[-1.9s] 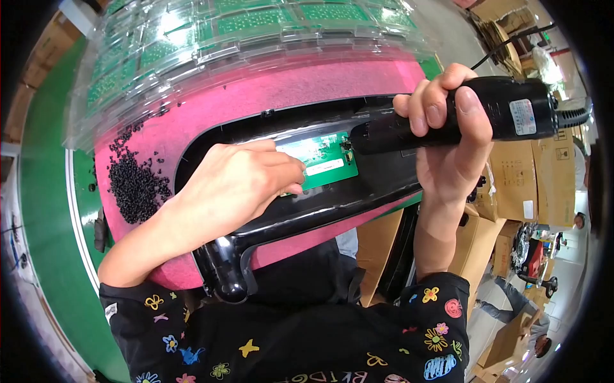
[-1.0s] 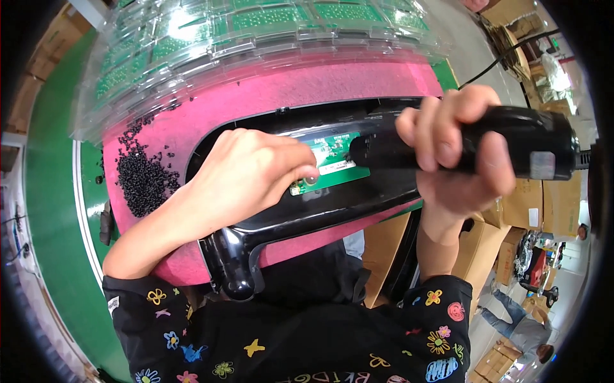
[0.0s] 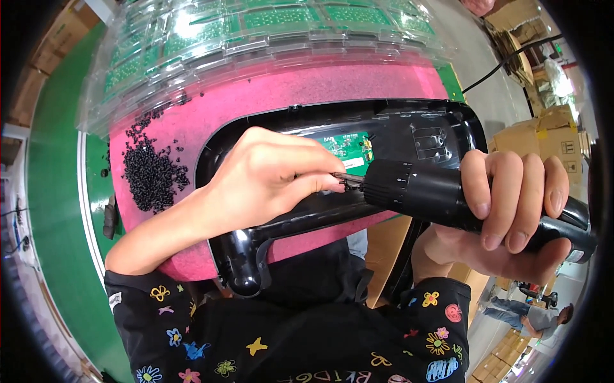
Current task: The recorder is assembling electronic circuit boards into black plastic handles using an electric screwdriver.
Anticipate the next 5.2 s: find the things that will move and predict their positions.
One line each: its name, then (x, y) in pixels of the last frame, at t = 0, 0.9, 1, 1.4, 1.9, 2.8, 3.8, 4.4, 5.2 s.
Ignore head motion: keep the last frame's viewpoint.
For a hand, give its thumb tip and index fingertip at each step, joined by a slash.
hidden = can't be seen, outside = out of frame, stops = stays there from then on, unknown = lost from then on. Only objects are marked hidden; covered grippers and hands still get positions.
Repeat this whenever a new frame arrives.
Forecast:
black electric screwdriver: (465, 202) (462, 209) (462, 209) (480, 183) (452, 140) (478, 108) (529, 200) (509, 196) (433, 118)
left hand: (324, 179)/(332, 168) (326, 180)/(334, 172) (326, 188)/(331, 180) (318, 169)/(315, 163) (308, 182)/(305, 173) (294, 153)/(278, 154) (318, 205)/(306, 178) (318, 219)/(307, 191) (282, 83)/(286, 93)
right hand: (556, 263)/(555, 209) (532, 288)/(541, 223) (530, 290)/(538, 226) (525, 221)/(507, 163) (396, 165)/(407, 134) (476, 155)/(444, 127) (552, 232)/(528, 189) (553, 210)/(535, 171) (437, 101)/(393, 84)

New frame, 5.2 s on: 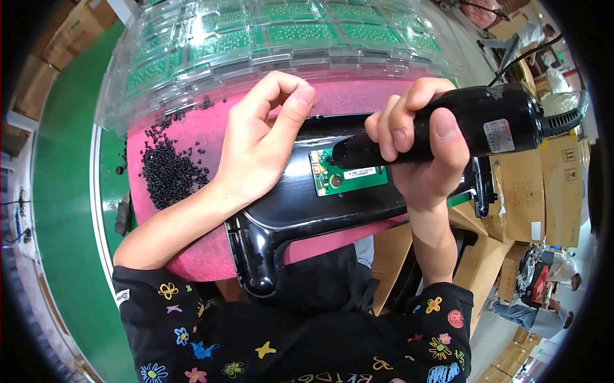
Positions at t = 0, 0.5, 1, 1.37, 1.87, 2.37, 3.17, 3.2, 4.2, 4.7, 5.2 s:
black electric screwdriver: (441, 127) (421, 92) (473, 171) (472, 182) (446, 170) (412, 185) (419, 77) stops
black plastic handle housing: (350, 182) (350, 182) (350, 182) (350, 182) (350, 182) (350, 182) (367, 180) (363, 178) (71, 279) (87, 349) (87, 349)
green circuit board: (348, 171) (348, 171) (348, 171) (348, 171) (348, 171) (348, 171) (350, 168) (348, 167) (73, 285) (96, 350) (96, 350)
left hand: (309, 92)/(310, 102) (318, 98)/(313, 96) (343, 165)/(341, 156) (342, 170)/(340, 161) (331, 152)/(317, 123) (318, 146)/(325, 119) (286, 136)/(288, 115) (278, 140)/(277, 122) (90, 293)/(87, 277) (216, 274)/(155, 224) (363, 277)/(366, 267)
right hand: (445, 112)/(409, 98) (368, 114)/(347, 89) (569, 219)/(545, 151) (556, 241)/(538, 174) (474, 179)/(429, 140) (343, 231)/(356, 190) (478, 109)/(465, 92) (479, 118)/(466, 96) (425, 149)/(429, 135) (437, 164)/(441, 154) (439, 254)/(457, 254)

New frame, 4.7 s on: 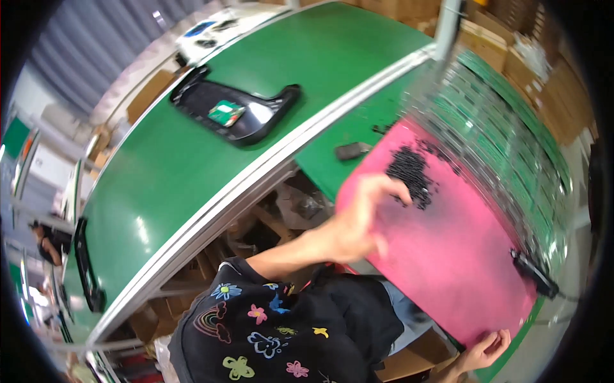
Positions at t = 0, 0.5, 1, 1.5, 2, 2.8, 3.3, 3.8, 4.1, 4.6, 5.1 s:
black plastic handle housing: hidden (397, 382) (381, 364) (383, 362) (378, 366) outside (458, 317) (459, 286) (450, 291) stops
left hand: (396, 254)/(398, 191) (392, 354)/(403, 349) (399, 334)/(397, 336) (401, 331)/(399, 333) (401, 333)/(399, 335) outside (404, 299)/(418, 299) (496, 125)/(498, 113) (480, 90)/(490, 74) (474, 74)/(480, 71) (479, 70)/(485, 67)
right hand: (495, 334)/(502, 331) outside (362, 355)/(358, 363) (368, 353)/(358, 354) (369, 355)/(363, 356) outside (435, 351)/(459, 311) (439, 311)/(456, 279) (432, 310)/(452, 279) (427, 295)/(448, 273) (427, 293)/(449, 269)

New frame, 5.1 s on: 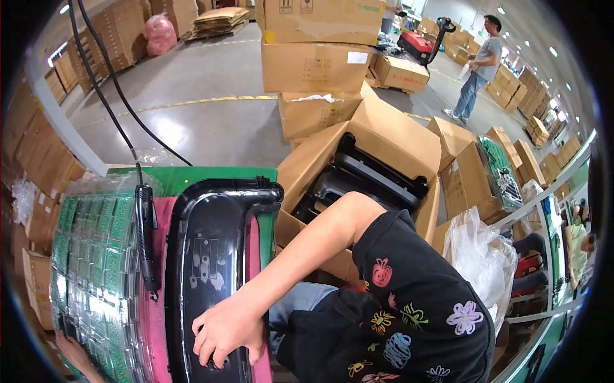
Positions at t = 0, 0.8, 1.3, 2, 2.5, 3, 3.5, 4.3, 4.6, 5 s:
black electric screwdriver: (146, 239) (146, 239) (146, 239) (146, 239) (146, 239) (146, 239) (146, 239) (126, 322) (147, 356) outside
green circuit board: hidden (128, 329) (187, 347) (220, 347) (214, 344) stops
left hand: (65, 338)/(57, 329) (126, 361)/(104, 357) (185, 379)/(145, 358) (235, 381)/(197, 366) (230, 376)/(192, 361) (232, 377)/(192, 361) (232, 375)/(191, 361) (199, 374)/(170, 374) (205, 379)/outside outside
right hand: (255, 362)/(223, 365) (155, 350)/(130, 321) (194, 341)/(182, 337) (234, 328)/(195, 320) (226, 323)/(188, 319) (226, 323)/(189, 319) (151, 204)/(132, 179) (105, 251)/(97, 292) (118, 304)/(111, 330) (136, 370)/(110, 360)

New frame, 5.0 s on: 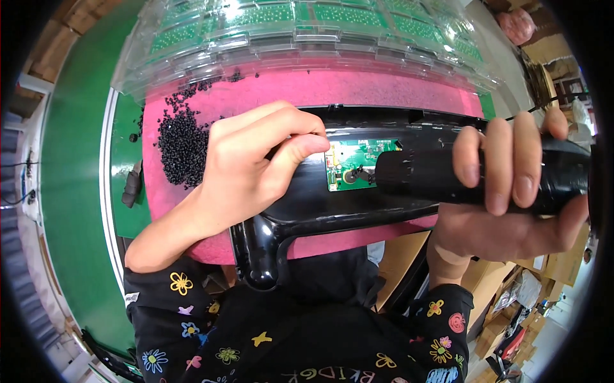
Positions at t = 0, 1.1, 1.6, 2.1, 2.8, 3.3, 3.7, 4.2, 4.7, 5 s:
black electric screwdriver: (480, 174) (467, 185) (497, 154) (499, 138) (486, 127) (471, 187) (460, 199) (446, 153) (435, 112) (443, 97)
left hand: (320, 139)/(316, 135) (334, 178)/(338, 164) (330, 168)/(330, 156) (327, 185)/(326, 175) (316, 180)/(326, 169) (345, 184)/(342, 171) (339, 183)/(337, 169) (326, 151)/(316, 145) (322, 156)/(318, 146) (326, 158)/(324, 147)
right hand: (581, 219)/(559, 118) (574, 247)/(565, 150) (581, 193)/(548, 105) (550, 144)/(501, 85) (539, 148)/(472, 73) (569, 262)/(567, 173) (557, 275)/(564, 188) (538, 200)/(468, 87) (512, 189)/(375, 68) (502, 153)/(345, 53)

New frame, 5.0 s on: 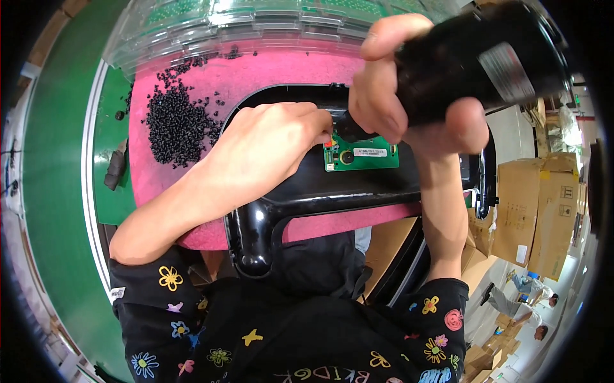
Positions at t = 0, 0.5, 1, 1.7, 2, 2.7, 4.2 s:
black electric screwdriver: (451, 75) (446, 68) (470, 163) (461, 174) (454, 158) (453, 168) (495, 159)
left hand: (321, 139)/(319, 127) (321, 136)/(312, 130) (333, 154)/(331, 137) (332, 140)/(327, 133) (328, 130)/(316, 126) (320, 159)/(319, 141) (290, 134)/(313, 122)
right hand: (505, 124)/(361, 29) (487, 111)/(345, 37) (553, 245)/(544, 126) (511, 268)/(475, 139) (503, 253)/(429, 122) (495, 272)/(430, 123) (548, 199)/(504, 114)

